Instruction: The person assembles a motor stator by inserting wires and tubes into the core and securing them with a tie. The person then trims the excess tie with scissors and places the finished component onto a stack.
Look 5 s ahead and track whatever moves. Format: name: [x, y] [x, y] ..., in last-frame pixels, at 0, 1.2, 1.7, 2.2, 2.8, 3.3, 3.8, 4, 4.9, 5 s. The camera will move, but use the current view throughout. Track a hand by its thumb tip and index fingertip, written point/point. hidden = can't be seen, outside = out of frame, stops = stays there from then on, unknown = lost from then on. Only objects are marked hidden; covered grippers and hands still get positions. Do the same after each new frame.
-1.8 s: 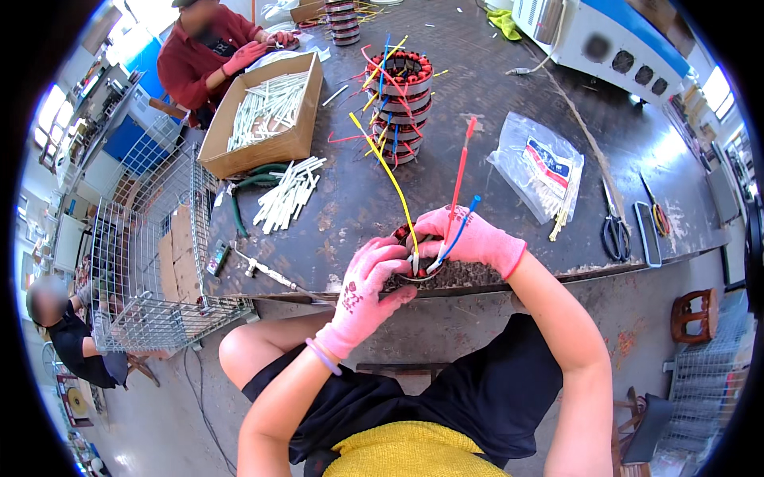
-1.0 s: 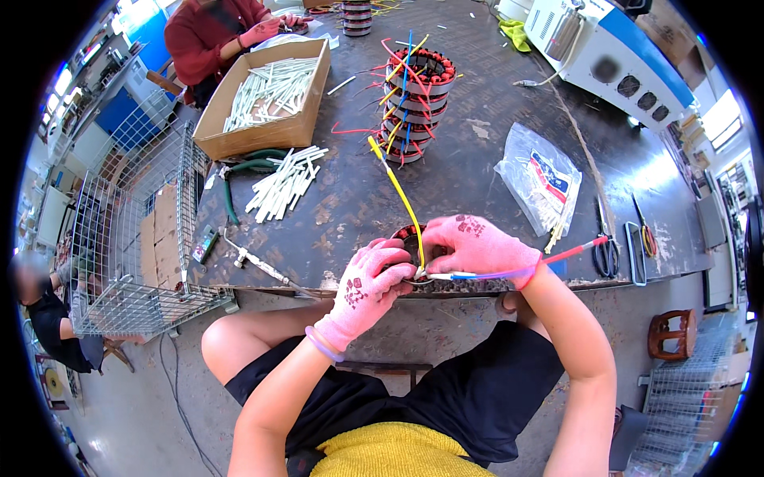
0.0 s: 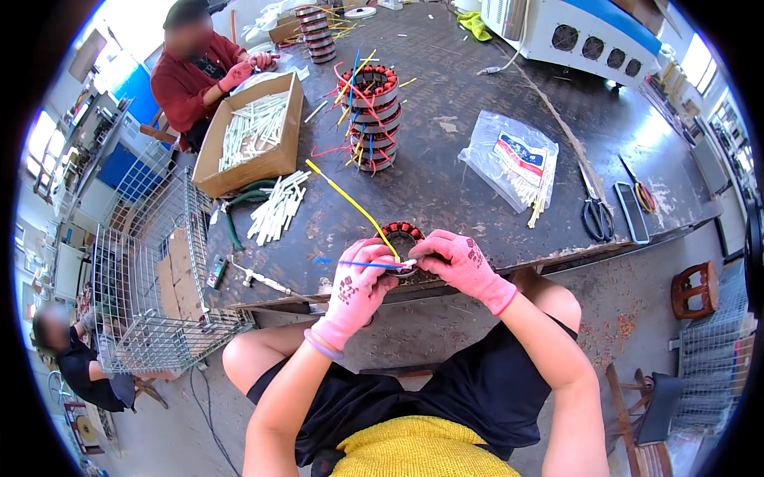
white zip tie: hidden hidden hidden hidden [537, 206] [541, 205] [517, 251] [464, 298] [410, 281] [407, 270]
right hand: [421, 265]/[414, 255] [407, 277]/[409, 266] [537, 226]/[533, 212] [530, 224]/[527, 217] [534, 224]/[532, 216] [542, 215]/[541, 205] [519, 280]/[531, 265] [473, 329]/[471, 310] [421, 325]/[416, 308] [419, 313]/[413, 298]

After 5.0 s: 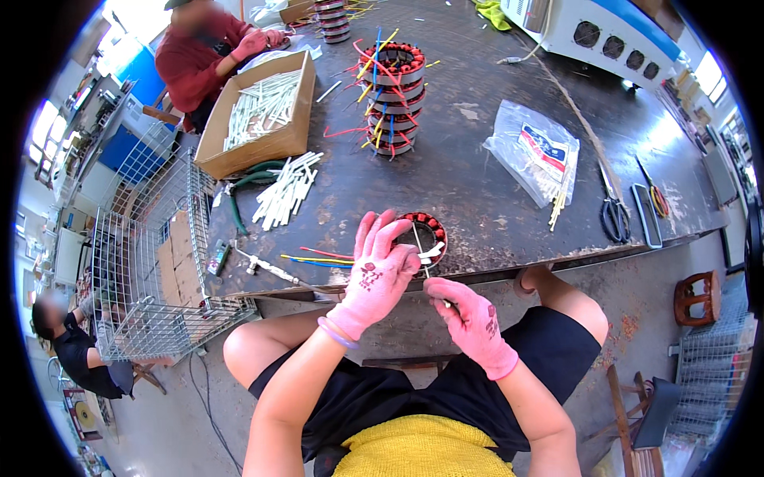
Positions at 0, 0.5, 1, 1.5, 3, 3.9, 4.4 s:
white zip tie: [424, 262] [430, 262] [431, 264] [431, 263] [429, 268] [441, 253] [409, 206]
left hand: [409, 263]/[414, 249] [414, 267]/[427, 247] [413, 268]/[427, 249] [412, 267]/[426, 249] [420, 266]/[429, 251] [424, 271]/[429, 238] [421, 275]/[421, 254]
right hand: [435, 308]/[430, 293] [432, 275]/[419, 278] [434, 273]/[423, 281] [433, 274]/[420, 280] [430, 266]/[432, 264] [433, 260]/[428, 249] [412, 213]/[415, 217]

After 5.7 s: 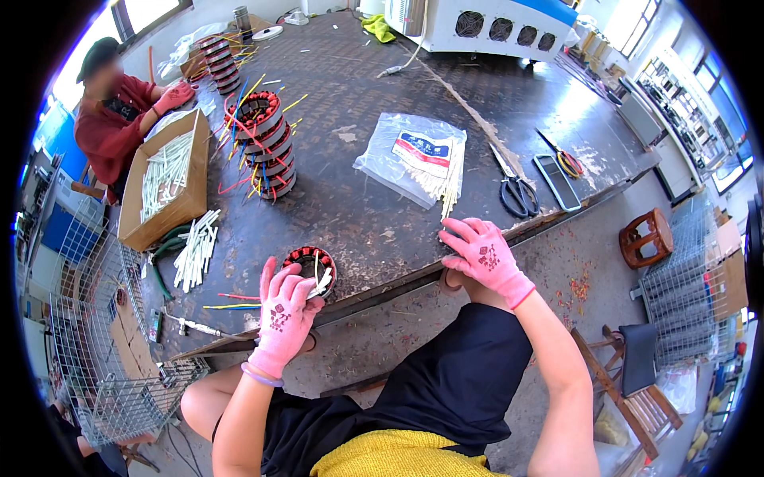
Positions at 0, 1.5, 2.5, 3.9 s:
white zip tie: [316, 267] [342, 256] stops
white zip tie: hidden [340, 331] [336, 329] [330, 301]
left hand: [314, 301]/[312, 282] [312, 319]/[303, 275] [311, 303]/[309, 285] [321, 304]/[325, 285]
right hand: [448, 264]/[444, 233] [373, 387]/[357, 380] [364, 387]/[348, 373] [328, 311]/[324, 314]

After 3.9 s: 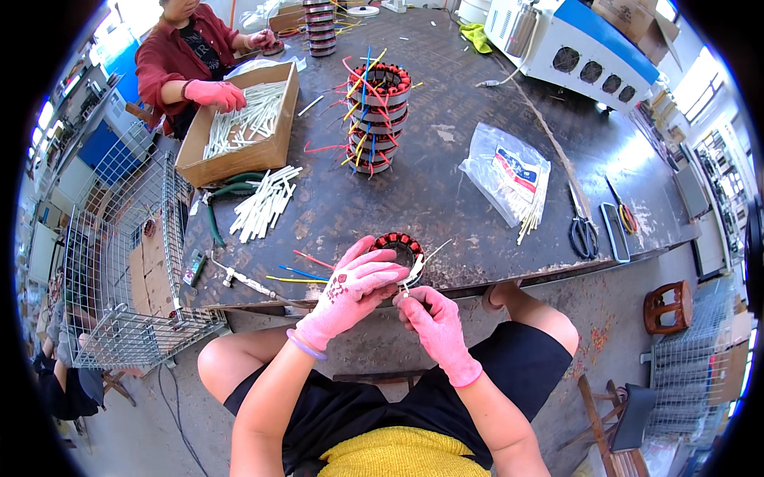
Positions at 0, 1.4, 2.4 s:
white zip tie: [406, 291] [412, 285] [393, 229]
right hand: [404, 300]/[395, 302] [426, 277]/[423, 267] [403, 248]/[397, 246]

